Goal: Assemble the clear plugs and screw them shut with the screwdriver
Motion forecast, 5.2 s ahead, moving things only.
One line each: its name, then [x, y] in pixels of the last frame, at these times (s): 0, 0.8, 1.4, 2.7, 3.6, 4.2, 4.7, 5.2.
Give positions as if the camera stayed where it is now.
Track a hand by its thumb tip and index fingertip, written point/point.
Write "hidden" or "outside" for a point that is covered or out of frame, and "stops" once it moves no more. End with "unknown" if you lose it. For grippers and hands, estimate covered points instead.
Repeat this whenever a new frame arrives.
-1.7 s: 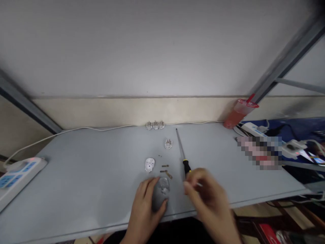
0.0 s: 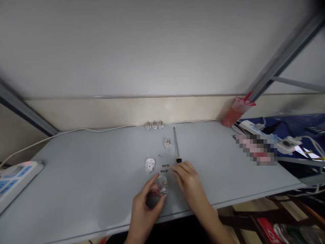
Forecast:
clear plug shell: [161, 184] [164, 186] [166, 184] [165, 189] [163, 171] [173, 171] [169, 175] [170, 177]
white plug base: [150, 165] [150, 165] [150, 165] [150, 165] [151, 166] [158, 174] [163, 176] [165, 179]
brass plug pin: [164, 171] [164, 179] hidden hidden hidden hidden hidden hidden
left hand: [162, 193]/[159, 175] [165, 195]/[163, 175] [167, 193]/[164, 173] [168, 196]/[165, 174] [141, 173]/[152, 160] [160, 175]/[158, 167] [166, 181]/[165, 169] [168, 186]/[167, 172]
right hand: [173, 171]/[168, 171] [169, 179]/[163, 182] [171, 164]/[168, 163] [168, 195]/[159, 191] [167, 170]/[162, 167] [174, 168]/[171, 165] [166, 178]/[166, 172] [167, 185]/[169, 174]

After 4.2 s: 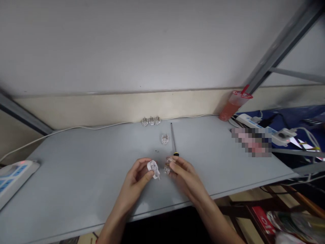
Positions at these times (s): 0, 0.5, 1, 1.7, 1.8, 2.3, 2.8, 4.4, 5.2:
black and yellow screwdriver: [176, 155] [176, 155] [176, 155] [176, 155] [176, 155] [176, 155] [177, 163] [231, 122] hidden
clear plug shell: [168, 166] [163, 170] [164, 171] [167, 182] [167, 183] [164, 175] [162, 180] [162, 177] [162, 177]
white plug base: [153, 169] [158, 171] [160, 173] [162, 183] [162, 184] [158, 174] hidden hidden hidden
small screw: [156, 150] [156, 150] [156, 150] [156, 150] [156, 150] [156, 150] [156, 150] [160, 159] hidden
left hand: [155, 170]/[154, 162] [161, 175]/[160, 164] [163, 180]/[162, 167] [163, 189]/[164, 177] [162, 189]/[163, 176] [166, 186]/[165, 168] [163, 187]/[164, 167] [162, 162]/[157, 158] [163, 176]/[162, 154]
right hand: [169, 163]/[166, 160] [161, 172]/[162, 167] [162, 179]/[164, 169] [163, 193]/[166, 177] [164, 193]/[167, 177] [158, 179]/[163, 169] [184, 174]/[168, 173] [315, 74]/[259, 73] unknown

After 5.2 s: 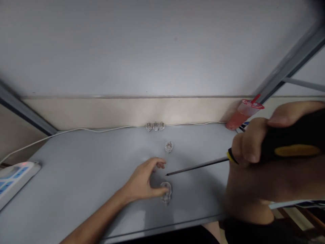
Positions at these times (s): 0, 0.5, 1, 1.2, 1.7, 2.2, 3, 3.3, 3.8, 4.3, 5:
black and yellow screwdriver: hidden hidden [241, 145] [199, 137] [210, 137] [203, 136] [204, 135] [203, 136] [208, 138] [205, 139] [208, 147]
clear plug shell: [166, 192] [168, 190] [169, 188] stops
left hand: [167, 190]/[167, 166] [166, 207]/[170, 186] [167, 204]/[171, 182] [167, 202]/[168, 180] [172, 207]/[169, 179] stops

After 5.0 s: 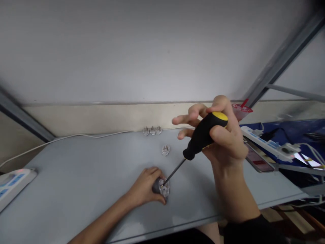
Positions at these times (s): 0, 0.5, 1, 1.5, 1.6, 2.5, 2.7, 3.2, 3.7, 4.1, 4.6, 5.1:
black and yellow screwdriver: [196, 145] [190, 144] [269, 158] [201, 174] [197, 174] [197, 175] [197, 175] [188, 176] [234, 156] [209, 147] [191, 138] [189, 142]
clear plug shell: [164, 188] [164, 188] [153, 162] [140, 133] stops
clear plug shell: [166, 150] [166, 150] [166, 150] [166, 150] [166, 150] [166, 150] [166, 150] [163, 159] [165, 189] stops
left hand: [168, 208]/[164, 182] [165, 207]/[163, 183] [155, 169]/[155, 157] [143, 132]/[141, 128] [142, 132]/[140, 129] [154, 162]/[155, 149] [162, 160]/[162, 144] [164, 170]/[168, 154] [168, 208]/[167, 182] stops
right hand: [213, 127]/[217, 116] [194, 135]/[198, 112] [291, 153]/outside [202, 189]/[209, 191] [203, 187]/[209, 182] [244, 150]/[245, 144] [221, 172]/[202, 164] [195, 200]/[189, 195] [306, 131]/[301, 122] [230, 124]/[235, 116] [181, 132]/[195, 104] [188, 129]/[198, 108]

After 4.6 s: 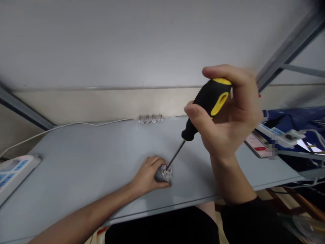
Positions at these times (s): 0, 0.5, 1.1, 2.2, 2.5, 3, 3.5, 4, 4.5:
black and yellow screwdriver: [197, 119] [195, 123] [201, 121] [204, 129] [203, 129] [199, 125] [198, 123] [201, 123] [199, 122]
right hand: [186, 110]/[205, 74] [196, 106]/[210, 76] [218, 98]/[218, 72] [231, 98]/[218, 80] [235, 100]/[220, 76] [218, 104]/[216, 74] [209, 104]/[216, 75] [222, 98]/[214, 74] [206, 106]/[210, 72]

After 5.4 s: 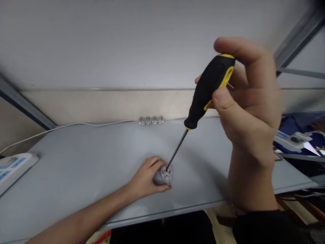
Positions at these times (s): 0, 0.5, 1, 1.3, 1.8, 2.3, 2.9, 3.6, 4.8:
black and yellow screwdriver: [198, 107] [194, 111] [196, 111] [194, 110] [192, 110] [200, 105] [231, 89] [205, 167] [183, 157]
clear plug shell: [167, 174] [166, 173] [166, 174] [166, 174] [166, 173] [166, 174] [166, 172] [167, 172] [165, 168]
small screw: hidden hidden hidden hidden hidden hidden [166, 144] [159, 154] [159, 154]
left hand: [168, 188]/[168, 167] [169, 188]/[169, 167] [168, 187]/[168, 167] [168, 187]/[168, 167] [168, 187]/[168, 167] [168, 191]/[167, 166] [159, 151]/[161, 152] [165, 188]/[164, 166] [148, 176]/[146, 154]
right hand: [219, 93]/[225, 44] [197, 100]/[210, 52] [208, 87]/[212, 61] [204, 92]/[211, 59] [205, 100]/[220, 31] [223, 94]/[239, 28] [262, 75]/[306, 26] [199, 177]/[199, 173] [168, 160]/[162, 158]

